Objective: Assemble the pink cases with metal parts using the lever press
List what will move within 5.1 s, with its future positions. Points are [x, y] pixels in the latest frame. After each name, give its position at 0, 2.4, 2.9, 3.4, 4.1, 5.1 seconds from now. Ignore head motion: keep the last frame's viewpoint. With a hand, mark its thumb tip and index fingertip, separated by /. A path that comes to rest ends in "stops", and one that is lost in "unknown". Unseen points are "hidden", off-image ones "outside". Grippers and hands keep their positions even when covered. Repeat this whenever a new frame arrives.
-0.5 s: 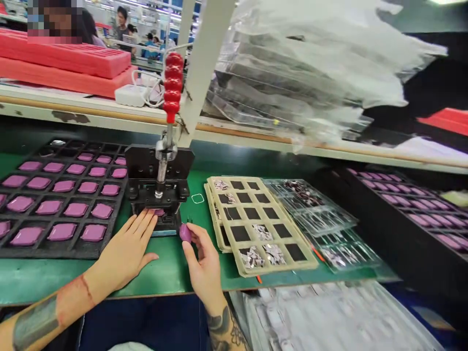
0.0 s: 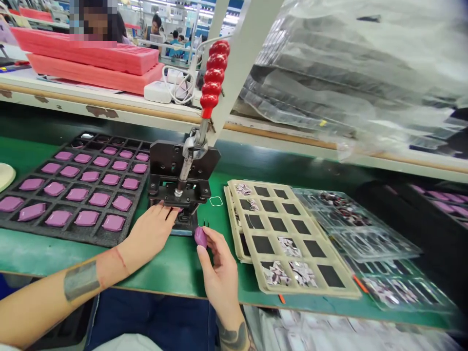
pink watch case: [200, 237] [122, 140] [134, 146] stops
pink watch case: hidden hidden hidden [121, 155] [177, 256] [172, 251]
black tweezers: [206, 225] hidden hidden [216, 262] [212, 262] [215, 256]
left hand: [169, 225]/[179, 209] [127, 143]/[127, 142] unknown

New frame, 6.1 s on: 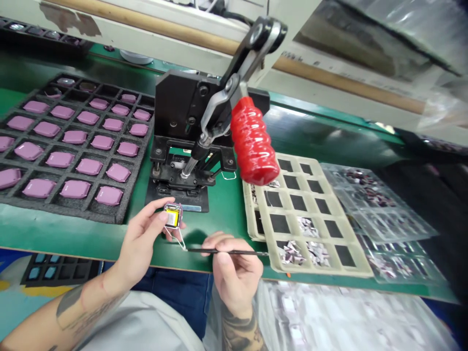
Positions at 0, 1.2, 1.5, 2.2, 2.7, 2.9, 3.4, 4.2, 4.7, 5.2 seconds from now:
pink watch case: [173, 216] [175, 233] [176, 237] [175, 238] [184, 243] [189, 244] [185, 242] [180, 234] [170, 236] [172, 235]
black tweezers: [225, 252] [211, 222] stops
small metal button: hidden hidden hidden [319, 228] [293, 242] [214, 251] [192, 240] hidden hidden hidden
right hand: [219, 253]/[216, 250] [319, 233]/[308, 225] [328, 229]/[313, 224] [324, 231]/[318, 234] [298, 247]/[290, 238] [220, 245]/[211, 246] [196, 241]/[192, 240] [211, 257]/[217, 242] [324, 333]/[315, 316] outside/[313, 338]

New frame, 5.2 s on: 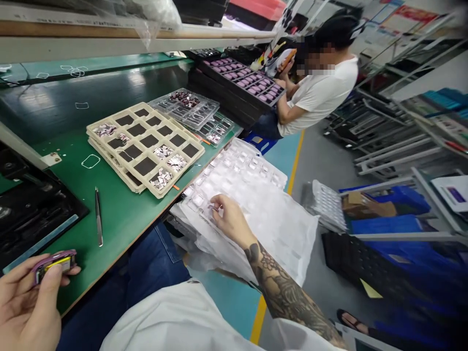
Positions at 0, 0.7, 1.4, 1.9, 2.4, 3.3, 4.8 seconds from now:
pink watch case: hidden hidden hidden hidden hidden [8, 234] outside
pink watch case: [54, 266] [48, 262] [40, 260] [59, 256] [64, 261] outside hidden
press lever with red handle: outside outside outside outside outside hidden [37, 132]
pink back cover: [216, 206] [41, 281] [39, 258] [58, 254] [64, 260] outside hidden
right hand: [215, 211]/[211, 204] [65, 277]/[23, 296] [69, 251]/[43, 242] [24, 228]/outside unknown

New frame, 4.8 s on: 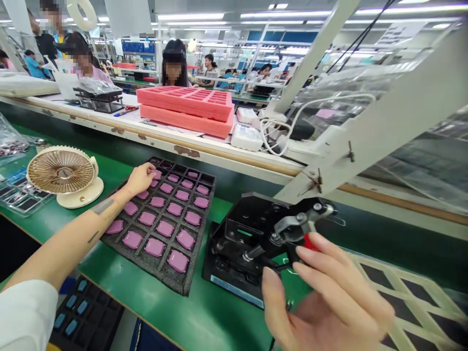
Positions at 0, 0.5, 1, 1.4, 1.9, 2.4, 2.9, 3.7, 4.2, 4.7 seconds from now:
pink watch case: hidden [167, 165] [177, 196] [239, 332] [237, 330] [234, 322] [230, 317] [228, 325] [230, 328] [249, 349]
black tweezers: hidden hidden hidden outside outside outside outside [285, 341] stops
press lever with red handle: [316, 250] [338, 283] stops
left hand: [157, 174]/[156, 171] [173, 164]/[171, 159] [179, 201]/[179, 194] [241, 345]/[240, 308] [241, 344]/[243, 310] [240, 332]/[236, 299] [232, 320]/[225, 290] [232, 331]/[220, 290] [234, 335]/[222, 294] outside

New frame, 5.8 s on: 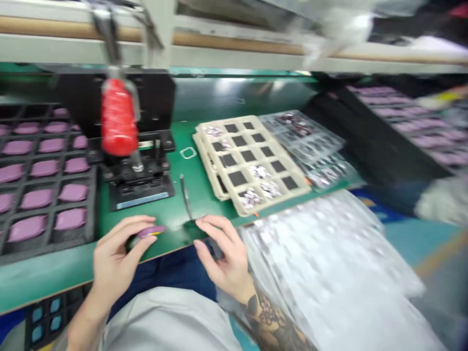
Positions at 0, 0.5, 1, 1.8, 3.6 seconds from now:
pink watch case: [151, 232] [148, 231] [146, 230] [136, 220] [147, 226]
pink back cover: hidden hidden [285, 249] [133, 231] [147, 225]
right hand: [199, 240]/[193, 224] [289, 251]/[284, 239] [284, 250]/[280, 242] [147, 237]/[128, 235] unknown

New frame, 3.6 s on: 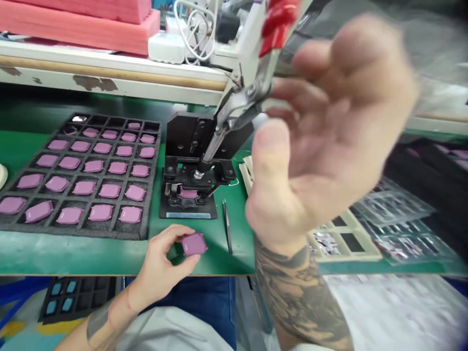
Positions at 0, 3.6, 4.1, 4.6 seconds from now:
pink watch case: [70, 130] hidden [70, 132] [100, 148]
black tweezers: [227, 226] hidden hidden [264, 229]
left hand: [196, 254]/[195, 237] [92, 117]/[87, 113] [86, 133]/[81, 127] [98, 149]/[100, 140]

